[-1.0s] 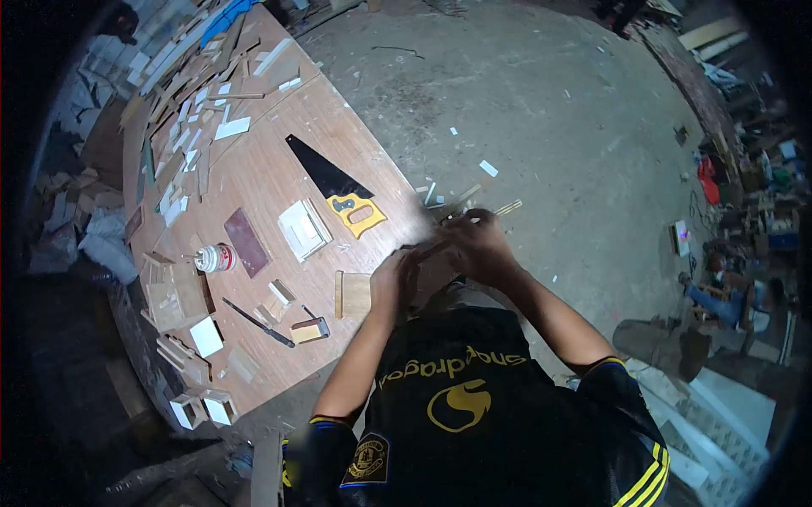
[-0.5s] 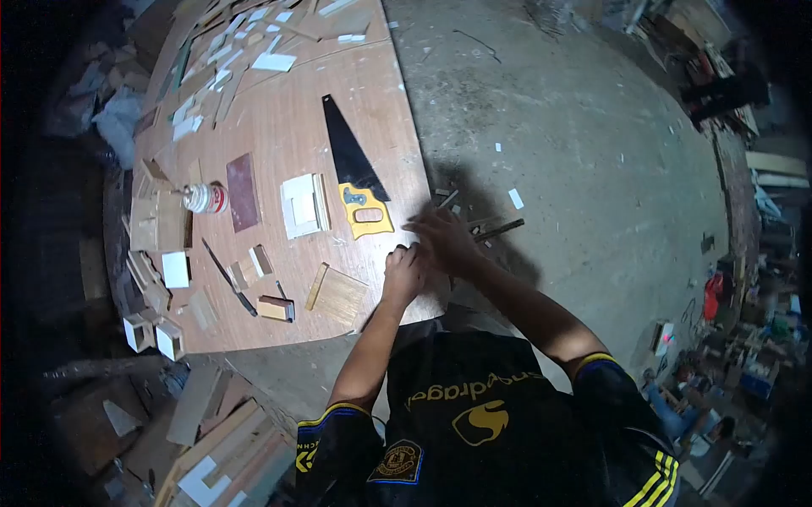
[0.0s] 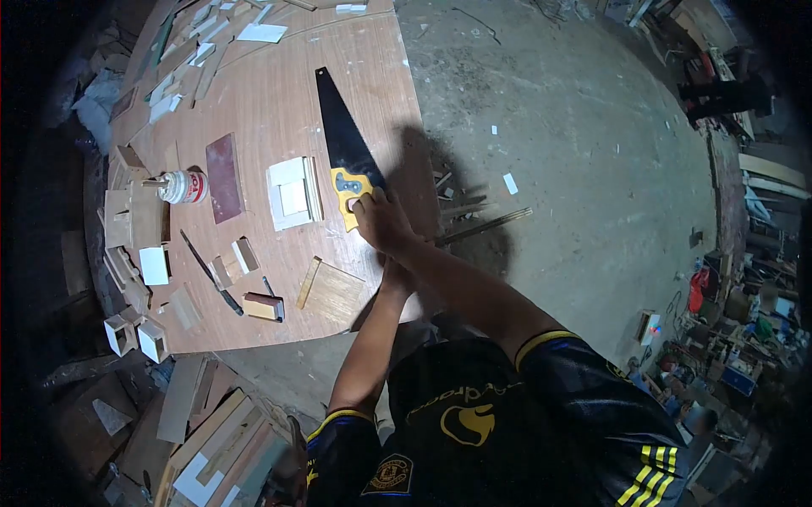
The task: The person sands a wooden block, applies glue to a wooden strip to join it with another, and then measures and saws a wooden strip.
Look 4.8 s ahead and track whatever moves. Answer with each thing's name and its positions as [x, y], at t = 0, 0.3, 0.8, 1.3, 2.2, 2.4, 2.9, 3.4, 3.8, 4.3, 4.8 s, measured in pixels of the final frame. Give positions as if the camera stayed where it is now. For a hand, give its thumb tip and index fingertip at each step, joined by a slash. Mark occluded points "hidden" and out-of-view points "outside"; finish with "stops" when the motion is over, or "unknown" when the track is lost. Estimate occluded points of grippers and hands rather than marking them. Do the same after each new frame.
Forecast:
hand saw with yellow handle: [350, 158] [406, 139] [545, 221] [479, 238] [472, 242] [473, 238] [469, 238] [465, 242] [475, 277] [486, 306] [489, 297]
long thin wooden strip: [467, 233] [483, 228] [484, 226] [494, 225] [494, 225] [494, 225] [492, 224] [490, 225] [491, 219] stops
left hand: [429, 258]/[422, 237] [431, 251]/[432, 238] [444, 238]/[446, 231] [442, 238]/[449, 228] [442, 237]/[451, 227] [442, 236]/[454, 225] [440, 234]/[447, 224] stops
right hand: [359, 219]/[358, 205] [426, 207]/[431, 185] [550, 276]/[551, 274] [485, 293]/[490, 289] [475, 297]/[482, 292] [475, 293]/[481, 289] [474, 289]/[478, 285] [473, 295]/[480, 292] [482, 332]/[489, 334] [489, 364]/[498, 366] [494, 359]/[505, 364]

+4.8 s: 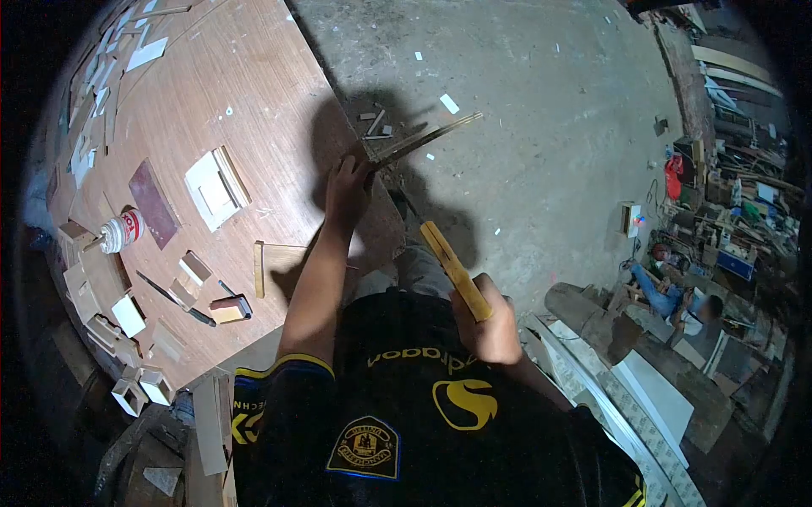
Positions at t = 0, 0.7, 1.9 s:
hand saw with yellow handle: [426, 228] [420, 178] [394, 170]
right hand: [456, 294]/[470, 298] [453, 238]/[459, 242] [424, 224]/[431, 223]

